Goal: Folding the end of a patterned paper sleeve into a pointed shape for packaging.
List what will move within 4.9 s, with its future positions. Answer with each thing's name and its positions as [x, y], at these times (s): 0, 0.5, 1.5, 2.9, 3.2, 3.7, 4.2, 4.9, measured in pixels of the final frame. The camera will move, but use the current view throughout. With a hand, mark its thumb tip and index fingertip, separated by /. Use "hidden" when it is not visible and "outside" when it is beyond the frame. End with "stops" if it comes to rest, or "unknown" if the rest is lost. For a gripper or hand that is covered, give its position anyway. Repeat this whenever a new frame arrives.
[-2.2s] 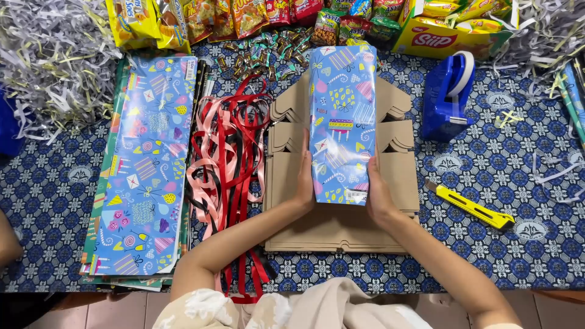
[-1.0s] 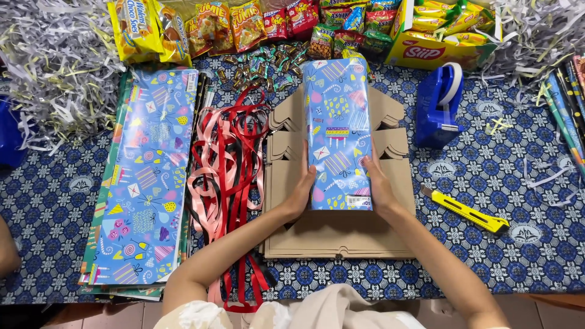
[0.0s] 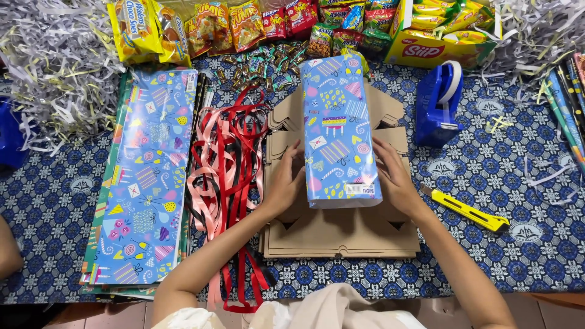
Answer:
blue patterned paper sleeve: [338, 131] [341, 127] [340, 124] [336, 119] [335, 117] [331, 116] [337, 116] [339, 114]
left hand: [308, 167]/[303, 151] [303, 157]/[307, 129] [332, 156]/[305, 112] [336, 154]/[306, 115] [338, 157]/[305, 117] [335, 153]/[301, 116] [339, 157]/[309, 117] [334, 156]/[323, 127]
right hand: [374, 168]/[368, 143] [375, 162]/[381, 122] [369, 160]/[373, 114] [344, 158]/[365, 113] [346, 157]/[360, 117] [337, 154]/[348, 120] [335, 153]/[362, 114] [336, 150]/[365, 113]

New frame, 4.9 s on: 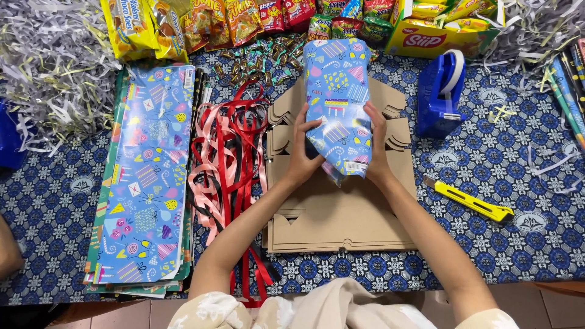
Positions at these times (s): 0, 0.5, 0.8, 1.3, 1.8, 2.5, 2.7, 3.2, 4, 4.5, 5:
left hand: [334, 150]/[322, 121] [329, 141]/[319, 123] [329, 146]/[325, 117] [335, 152]/[321, 120] [323, 145]/[326, 130] [329, 165]/[339, 146] [328, 156]/[333, 145] [327, 149]/[333, 141] [327, 158]/[333, 143] [325, 147]/[334, 141] [329, 157]/[336, 134]
right hand: [336, 145]/[365, 105] [334, 146]/[364, 112] [342, 136]/[392, 107] [331, 148]/[377, 103] [344, 146]/[348, 134] [342, 139]/[341, 138] [335, 146]/[337, 139] [333, 150]/[338, 140] [336, 149]/[340, 143] [332, 152]/[350, 121] [339, 150]/[353, 122]

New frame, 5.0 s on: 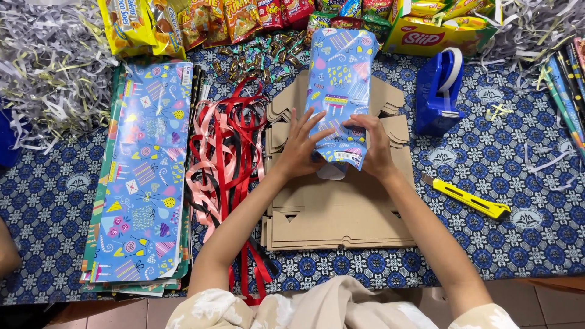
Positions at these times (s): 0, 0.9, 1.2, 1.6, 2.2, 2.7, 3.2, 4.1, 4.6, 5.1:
left hand: [329, 153]/[336, 130] [332, 157]/[334, 146] [329, 153]/[333, 149] [329, 151]/[330, 146] [331, 161]/[325, 150] [333, 158]/[337, 154] [328, 159]/[337, 153] [330, 162]/[339, 156] [329, 162]/[340, 155] [320, 153]/[330, 140]
right hand: [339, 146]/[353, 118] [339, 140]/[341, 138] [350, 148]/[341, 141] [349, 156]/[343, 142] [345, 147]/[344, 142] [351, 140]/[350, 144] [346, 162]/[344, 149] [339, 167]/[340, 170] [337, 171]/[333, 175] [347, 170]/[349, 169]

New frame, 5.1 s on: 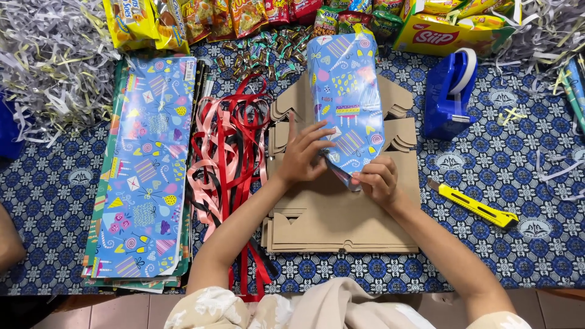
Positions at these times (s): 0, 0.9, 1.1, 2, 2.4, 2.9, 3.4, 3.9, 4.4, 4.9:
left hand: [325, 156]/[336, 143] [335, 162]/[341, 158] [331, 157]/[335, 159] [334, 171]/[338, 169] [335, 177]/[342, 173] [333, 170]/[333, 168] [331, 162]/[320, 166] [330, 174]/[334, 164] [336, 187]/[344, 170] [334, 187]/[344, 175]
right hand: [353, 174]/[355, 173] [352, 171]/[355, 171] [346, 175]/[348, 177] [348, 176]/[343, 175] [348, 174]/[345, 173] [362, 147]/[364, 149] [373, 142]/[391, 139] [364, 170]/[362, 163] [369, 169]/[362, 165] [364, 181]/[356, 170]

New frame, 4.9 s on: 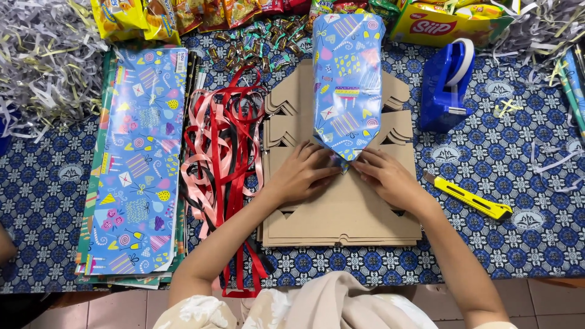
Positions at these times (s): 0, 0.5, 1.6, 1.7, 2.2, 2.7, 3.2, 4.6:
right hand: [360, 174]/[352, 163] [350, 178]/[352, 163] [360, 169]/[360, 169] [357, 171]/[357, 168] [355, 173]/[352, 166] [375, 162]/[368, 162] [352, 149]/[348, 145] [340, 144]/[346, 149]

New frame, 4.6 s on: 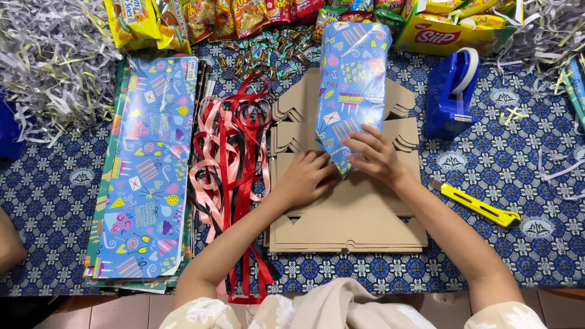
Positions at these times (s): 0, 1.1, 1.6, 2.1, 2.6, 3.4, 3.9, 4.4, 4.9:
blue patterned paper sleeve: [352, 96] [349, 105] [350, 108] [345, 112] [346, 109] [350, 108] [349, 108] [351, 101] [353, 101]
left hand: [335, 182]/[338, 165] [313, 168]/[308, 180] [321, 152]/[324, 148] [319, 155]/[322, 158] [337, 152]/[353, 147] [330, 146]/[344, 145] [323, 158]/[348, 142] [316, 131]/[330, 123] [322, 143]/[320, 135]
right hand: [346, 149]/[352, 154] [347, 159]/[335, 158] [348, 165]/[336, 162] [352, 171]/[341, 167] [354, 167]/[345, 165] [350, 171]/[338, 167] [349, 165]/[338, 164] [349, 151]/[340, 153] [354, 152]/[341, 157]

